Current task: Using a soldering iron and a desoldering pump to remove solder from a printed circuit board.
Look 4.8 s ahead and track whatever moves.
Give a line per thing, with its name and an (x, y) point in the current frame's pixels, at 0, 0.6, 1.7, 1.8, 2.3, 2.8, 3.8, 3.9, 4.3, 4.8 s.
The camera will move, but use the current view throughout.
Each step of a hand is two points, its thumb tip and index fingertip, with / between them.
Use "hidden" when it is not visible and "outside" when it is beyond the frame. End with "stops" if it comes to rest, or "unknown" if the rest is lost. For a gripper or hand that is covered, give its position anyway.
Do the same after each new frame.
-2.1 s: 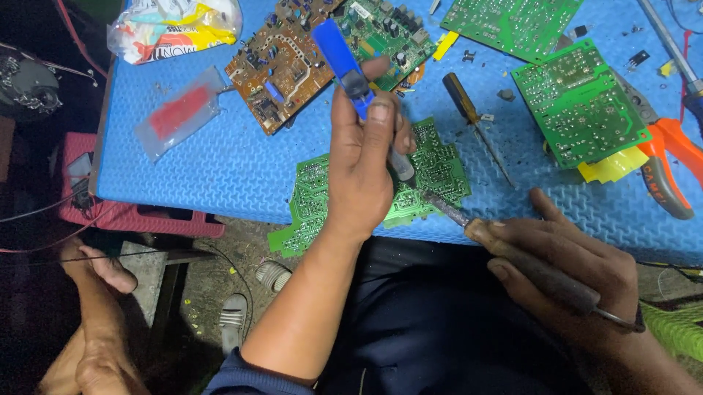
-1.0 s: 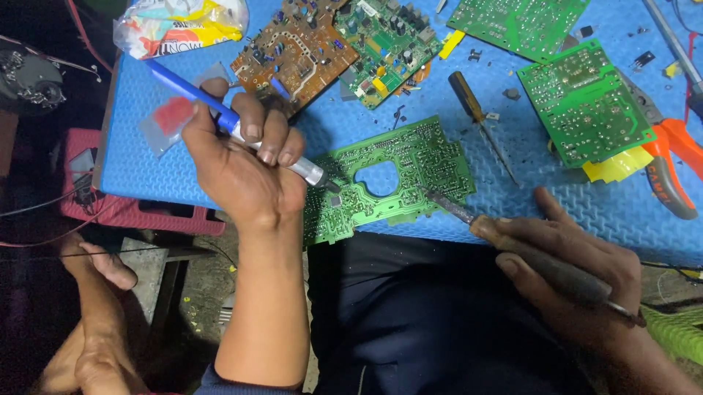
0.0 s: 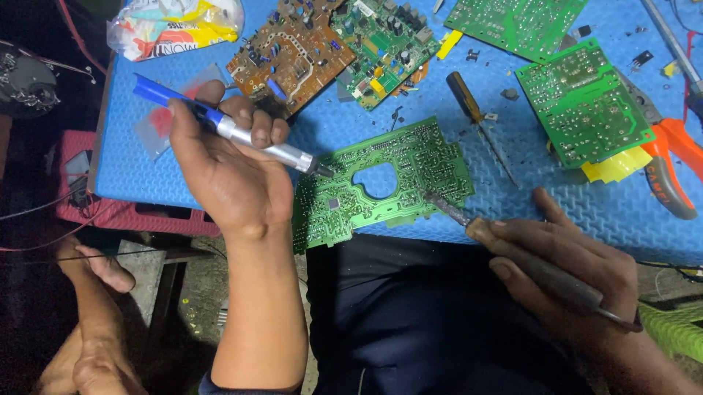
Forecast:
blue and silver desoldering pump: (233, 128) (280, 113) (335, 119) (342, 119) (357, 119) (311, 118) (268, 113) (273, 110) (290, 107) (297, 104)
soldering iron: (518, 256) (516, 256) (514, 255) (516, 258) (513, 256) (527, 247) (519, 242) (518, 243) (522, 235) (523, 227)
left hand: (175, 110)/(218, 93) (267, 106)/(269, 58) (345, 115)/(344, 79) (352, 115)/(352, 77) (372, 118)/(375, 81) (315, 110)/(314, 83) (261, 105)/(263, 69) (267, 103)/(266, 57) (285, 97)/(271, 40) (294, 96)/(273, 35)
right hand: (498, 260)/(489, 235) (494, 260)/(487, 232) (494, 264)/(492, 234) (495, 263)/(489, 232) (494, 265)/(495, 232) (507, 251)/(501, 223) (504, 243)/(494, 213) (504, 244)/(497, 215) (502, 240)/(491, 209) (507, 234)/(496, 203)

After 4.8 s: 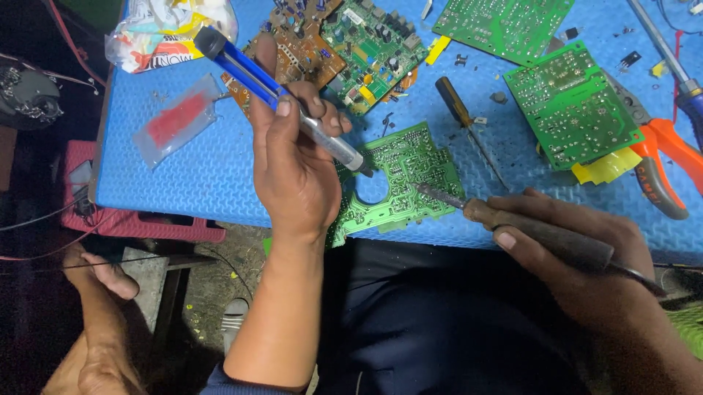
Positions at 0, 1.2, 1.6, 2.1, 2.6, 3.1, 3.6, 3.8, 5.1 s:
blue and silver desoldering pump: (291, 110) (335, 105) (354, 106) (379, 105) (340, 101) (235, 128) (246, 136) (246, 134) (357, 174)
soldering iron: (518, 227) (521, 226) (520, 228) (521, 229) (521, 227) (527, 225) (522, 229) (518, 232) (514, 242)
left hand: (288, 103)/(267, 43) (338, 96)/(321, 47) (366, 100)/(345, 40) (399, 105)/(381, 41) (342, 91)/(342, 49) (193, 103)/(212, 80) (195, 112)/(220, 106) (188, 113)/(224, 103) (397, 234)/(366, 138)
right hand: (503, 234)/(492, 204) (505, 233)/(495, 200) (505, 234)/(486, 203) (504, 236)/(492, 202) (508, 237)/(501, 206) (513, 232)/(507, 201) (504, 240)/(500, 205) (502, 246)/(502, 209) (501, 249)/(494, 218)

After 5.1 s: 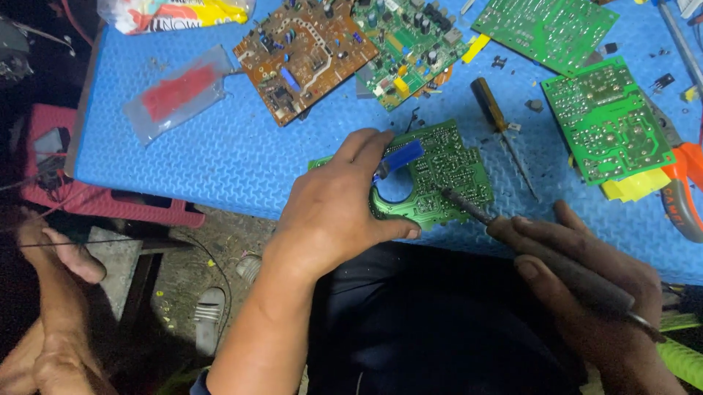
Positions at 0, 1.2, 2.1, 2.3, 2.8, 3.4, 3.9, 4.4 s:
blue and silver desoldering pump: (379, 170) (321, 100) (389, 102) (393, 103) (426, 110) (333, 105) (374, 174) (371, 176)
soldering iron: (540, 253) (553, 257) (547, 255) (545, 255) (546, 257) (555, 250) (543, 252) (538, 252)
left hand: (416, 237)/(391, 132) (335, 87)/(346, 43) (404, 88)/(406, 52) (413, 90)/(414, 52) (445, 102)/(456, 76) (342, 91)/(335, 45) (410, 224)/(392, 128) (410, 223)/(387, 137)
right hand: (525, 260)/(520, 227) (533, 266)/(532, 228) (523, 264)/(516, 229) (523, 265)/(518, 229) (524, 265)/(519, 233) (545, 254)/(534, 224) (530, 259)/(528, 223) (525, 263)/(522, 229)

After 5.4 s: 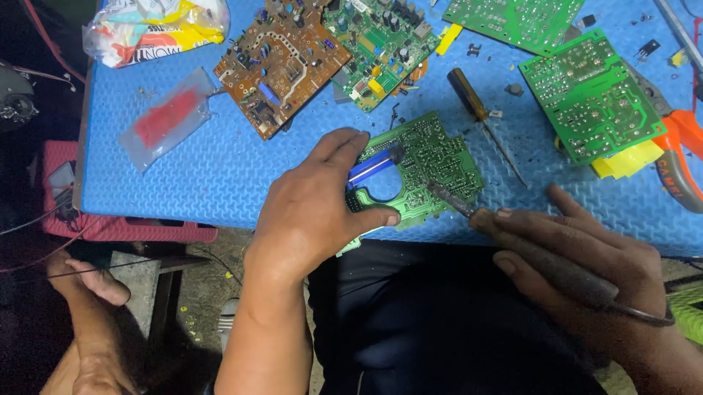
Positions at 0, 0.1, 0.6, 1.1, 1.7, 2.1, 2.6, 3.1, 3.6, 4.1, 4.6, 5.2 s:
blue and silver desoldering pump: (351, 178) (351, 178) (315, 147) (279, 114) (270, 123) (239, 124) (320, 109) (340, 108) (358, 108) (311, 114) (284, 114) (283, 108)
soldering iron: (524, 245) (526, 242) (529, 237) (526, 239) (524, 241) (525, 237) (522, 239) (522, 241) (519, 241) (521, 237) (530, 224) (522, 226)
left hand: (394, 220)/(365, 139) (395, 221)/(365, 138) (363, 140)/(351, 86) (269, 92)/(261, 68) (202, 100)/(273, 104) (193, 100)/(225, 79) (324, 98)/(309, 59) (347, 99)/(337, 56) (377, 105)/(369, 64) (311, 103)/(300, 67) (269, 104)/(270, 62) (273, 99)/(262, 54)
right hand: (504, 256)/(497, 229) (503, 255)/(494, 229) (505, 252)/(496, 218) (503, 254)/(491, 220) (501, 255)/(487, 220) (501, 252)/(486, 219) (501, 252)/(487, 222) (499, 255)/(486, 222) (498, 255)/(487, 221) (499, 249)/(486, 219) (513, 236)/(512, 196) (505, 240)/(502, 201)

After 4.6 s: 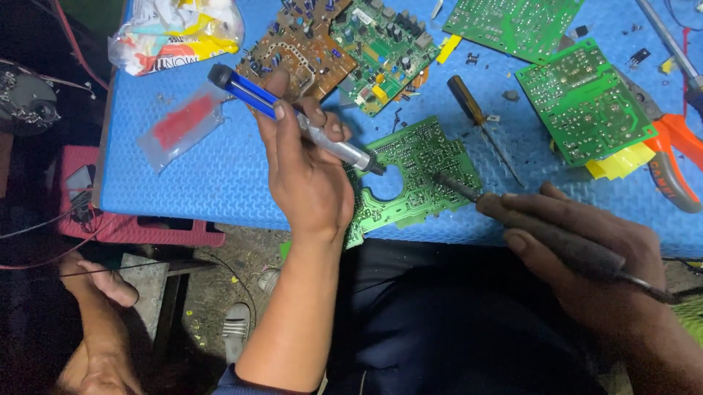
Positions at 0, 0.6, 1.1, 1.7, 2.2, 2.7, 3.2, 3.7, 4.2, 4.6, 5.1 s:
blue and silver desoldering pump: (294, 120) (293, 114) (309, 108) (260, 131) (315, 121) (332, 113) (351, 109) (371, 103) (316, 98) (245, 134) (246, 137)
left hand: (281, 110)/(282, 71) (284, 105)/(275, 64) (306, 98)/(274, 52) (211, 105)/(247, 87) (308, 102)/(305, 84) (334, 97)/(318, 58) (362, 98)/(343, 54) (386, 97)/(370, 41) (316, 89)/(302, 40) (135, 118)/(246, 142) (139, 117)/(245, 153)
right hand: (515, 238)/(513, 199) (506, 242)/(503, 203) (501, 243)/(484, 205) (504, 248)/(486, 207) (504, 246)/(485, 210) (503, 246)/(486, 212) (501, 246)/(486, 207) (499, 246)/(485, 207) (507, 243)/(494, 208) (503, 244)/(500, 207) (498, 246)/(490, 209)

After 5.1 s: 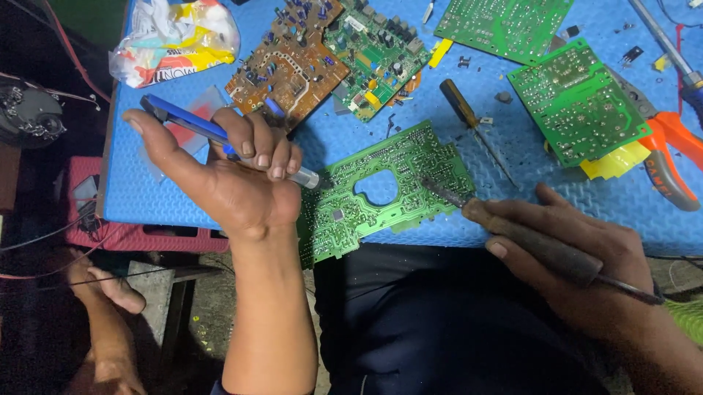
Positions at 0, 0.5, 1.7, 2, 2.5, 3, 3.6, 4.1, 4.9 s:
blue and silver desoldering pump: (238, 144) (252, 143) (315, 111) (337, 110) (348, 109) (384, 112) (250, 139) stops
left hand: (133, 127)/(239, 159) (213, 123)/(228, 111) (316, 99)/(290, 59) (342, 99)/(316, 58) (357, 99)/(327, 53) (393, 105)/(390, 52) (166, 115)/(254, 152) (216, 123)/(228, 109) (198, 115)/(240, 94)
right hand: (494, 246)/(484, 209) (494, 248)/(476, 211) (496, 243)/(478, 206) (495, 244)/(474, 210) (497, 245)/(478, 205) (494, 245)/(480, 205) (513, 237)/(508, 201) (511, 240)/(506, 199) (499, 244)/(490, 201)

